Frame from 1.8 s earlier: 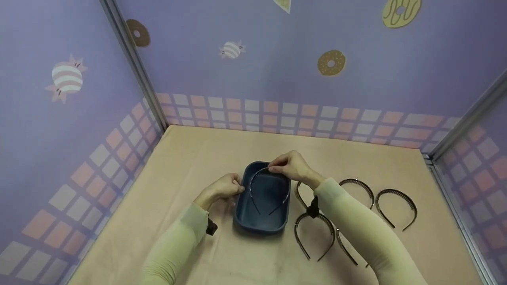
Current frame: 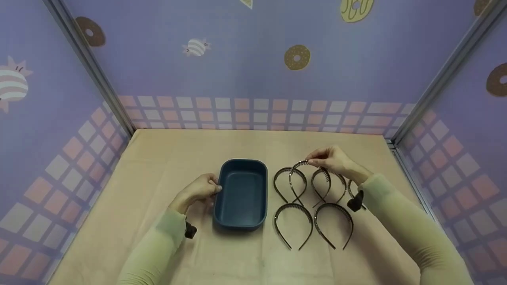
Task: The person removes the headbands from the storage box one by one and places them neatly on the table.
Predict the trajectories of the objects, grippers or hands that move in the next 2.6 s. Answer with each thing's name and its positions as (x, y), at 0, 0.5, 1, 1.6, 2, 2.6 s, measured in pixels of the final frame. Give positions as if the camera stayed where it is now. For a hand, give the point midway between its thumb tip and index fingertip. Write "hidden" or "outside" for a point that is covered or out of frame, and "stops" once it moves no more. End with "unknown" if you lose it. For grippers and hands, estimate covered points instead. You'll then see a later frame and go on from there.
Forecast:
black toothed headband: (310, 182) (330, 191) (344, 203) (363, 215) (370, 225) (379, 232)
right hand: (305, 159) (322, 168) (335, 178) (352, 191) (362, 199) (366, 205)

